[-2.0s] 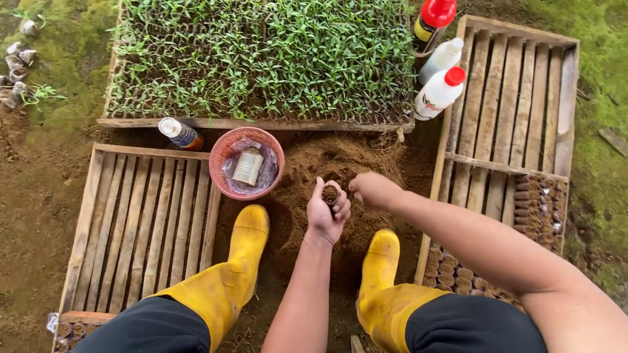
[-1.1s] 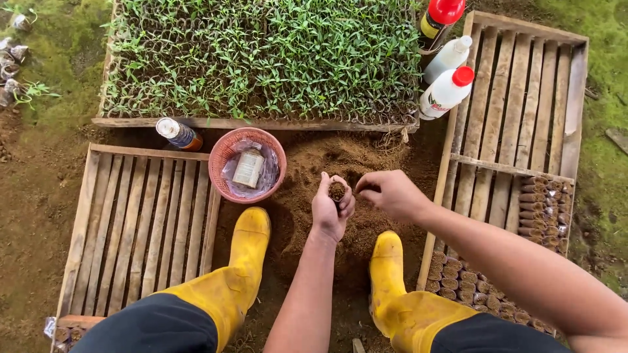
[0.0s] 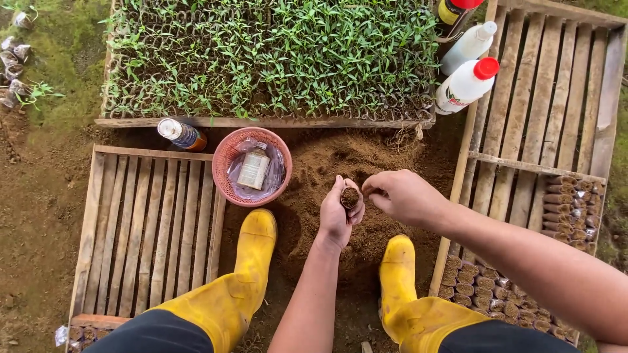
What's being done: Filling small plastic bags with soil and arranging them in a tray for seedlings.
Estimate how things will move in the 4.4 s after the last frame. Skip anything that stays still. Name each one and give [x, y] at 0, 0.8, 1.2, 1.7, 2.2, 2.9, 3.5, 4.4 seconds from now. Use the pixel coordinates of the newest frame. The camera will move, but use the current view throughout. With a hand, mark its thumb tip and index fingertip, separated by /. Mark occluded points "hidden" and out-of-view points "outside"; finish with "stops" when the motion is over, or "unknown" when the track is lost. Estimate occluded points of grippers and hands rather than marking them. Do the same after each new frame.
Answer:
small soil-filled plastic bag: [349, 198] [366, 209] [371, 210] [378, 190] [371, 192] [370, 193] stops
left hand: [336, 175]/[355, 196] [356, 179]/[378, 201] [339, 179]/[390, 198] [392, 219]/[369, 162] [391, 203]/[387, 180] [394, 204]/[392, 181] [393, 205]/[389, 180] [390, 200]/[384, 181]
right hand: [369, 198]/[368, 199] [368, 211]/[368, 185] [373, 211]/[364, 189] [381, 191]/[377, 169] [378, 194]/[373, 171] stops

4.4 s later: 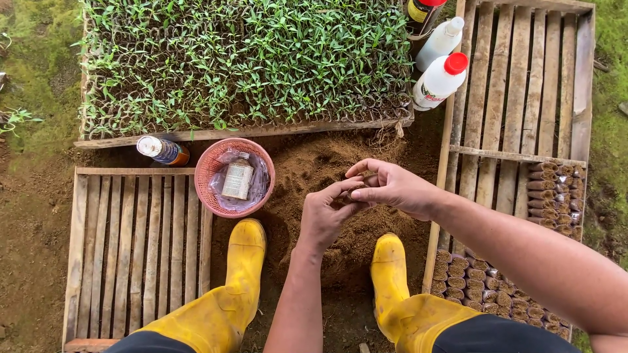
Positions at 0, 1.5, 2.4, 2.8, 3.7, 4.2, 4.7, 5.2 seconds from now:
small soil-filled plastic bag: [345, 197] [348, 188] [342, 192] [346, 191] [348, 192] [349, 198] [353, 195] [358, 200]
left hand: [369, 202]/[362, 185] [363, 195]/[353, 177] [357, 196]/[349, 177] [358, 199]/[350, 177] [361, 200]/[353, 179] [365, 203]/[362, 182] [365, 205]/[358, 183] [370, 210]/[366, 188]
right hand: [356, 194]/[349, 175] [375, 228]/[364, 225] [361, 190]/[349, 190] [365, 189]/[358, 188] [358, 192]/[354, 174] [350, 195]/[351, 174] [357, 185]/[354, 175] [355, 188]/[354, 177]

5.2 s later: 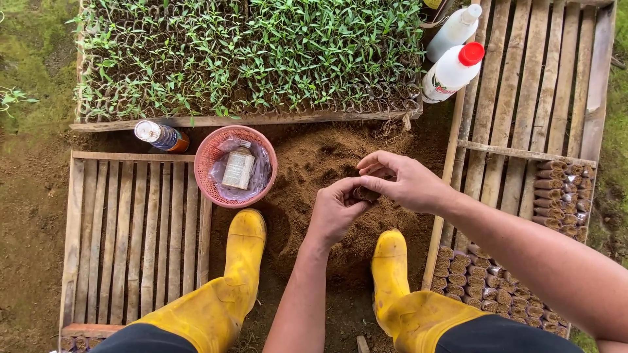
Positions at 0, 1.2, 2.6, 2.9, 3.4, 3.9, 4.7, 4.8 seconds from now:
left hand: [375, 205]/[372, 182] [371, 200]/[370, 177] [370, 193]/[369, 178] stops

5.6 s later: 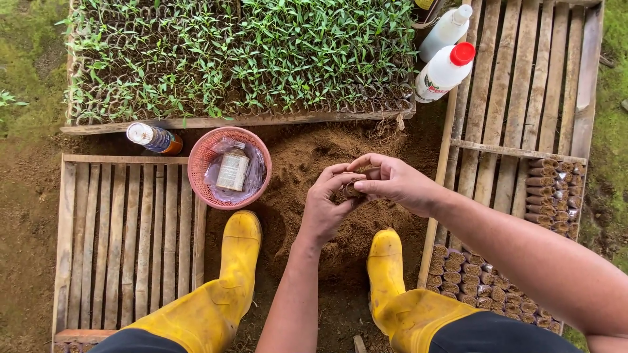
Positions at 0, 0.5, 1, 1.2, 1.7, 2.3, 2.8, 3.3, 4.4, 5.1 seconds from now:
left hand: [367, 198]/[363, 177] [363, 197]/[359, 178] [363, 195]/[356, 172] [365, 199]/[360, 174] [352, 194]/[347, 171] [360, 199]/[356, 175] [365, 201]/[361, 177] [366, 202]/[359, 177] [367, 207]/[364, 183] [319, 188]/[332, 168]
right hand: [357, 185]/[349, 167] [359, 170]/[351, 169] [368, 223]/[356, 209] [373, 225]/[366, 223] [380, 185]/[369, 184] [354, 178]/[354, 164] [353, 188]/[353, 166] [359, 192]/[352, 169] [358, 191]/[352, 173] [360, 185]/[356, 159]

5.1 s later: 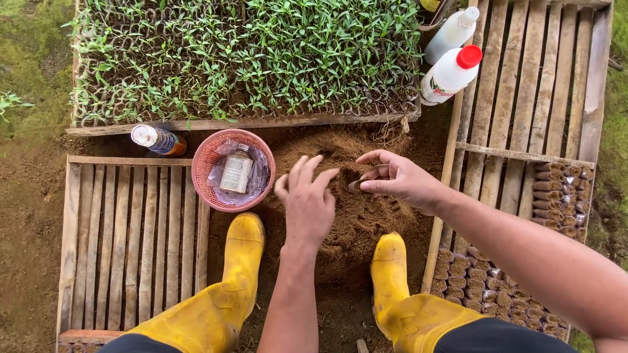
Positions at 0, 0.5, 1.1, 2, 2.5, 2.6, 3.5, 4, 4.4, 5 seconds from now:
small soil-filled plastic bag: [361, 185] [354, 193] [352, 198] [358, 196] [362, 193] [361, 193] [377, 187] [404, 185] [456, 182] [540, 214]
left hand: [323, 191]/[336, 171] [374, 203]/[368, 184] [368, 207]/[368, 188] [377, 202]/[372, 183] [377, 200]/[371, 179] [376, 200]/[369, 181] [385, 193]/[378, 177] [408, 192]/[402, 175] [455, 190]/[453, 171] [486, 209]/[497, 191]
right hand: [364, 188]/[360, 162] [358, 194]/[350, 166] [356, 200]/[352, 171] [362, 196]/[356, 172] [365, 193]/[358, 168] [364, 190]/[357, 168] [391, 185]/[388, 183] [414, 184]/[412, 185] [461, 180]/[461, 181] [540, 218]/[539, 219]

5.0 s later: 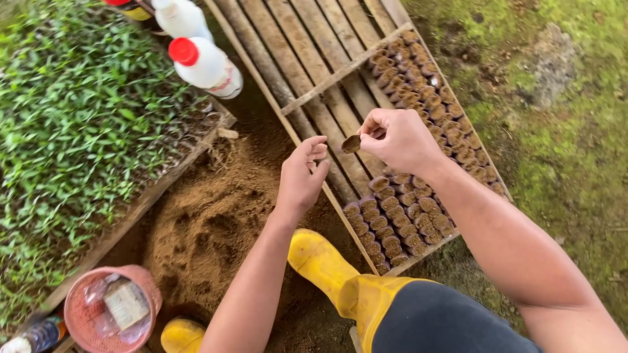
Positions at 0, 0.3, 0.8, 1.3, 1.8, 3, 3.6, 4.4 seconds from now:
small soil-filled plastic bag: [351, 144] [384, 147] [395, 160] [396, 162] [402, 160] [396, 163] [396, 163] hidden
left hand: [327, 163]/[325, 138] [350, 161]/[360, 144] [376, 176]/[385, 155] [377, 174]/[389, 155] [378, 175]/[390, 156] [379, 176]/[394, 153] [369, 154]/[366, 151] [148, 250]/[154, 245]
right hand: [362, 142]/[364, 141] [392, 146]/[394, 144] [399, 158]/[401, 158] [398, 161]/[398, 162] [404, 154]/[402, 149] [401, 146]/[401, 145] [384, 140]/[382, 142] [159, 246]/[169, 240]

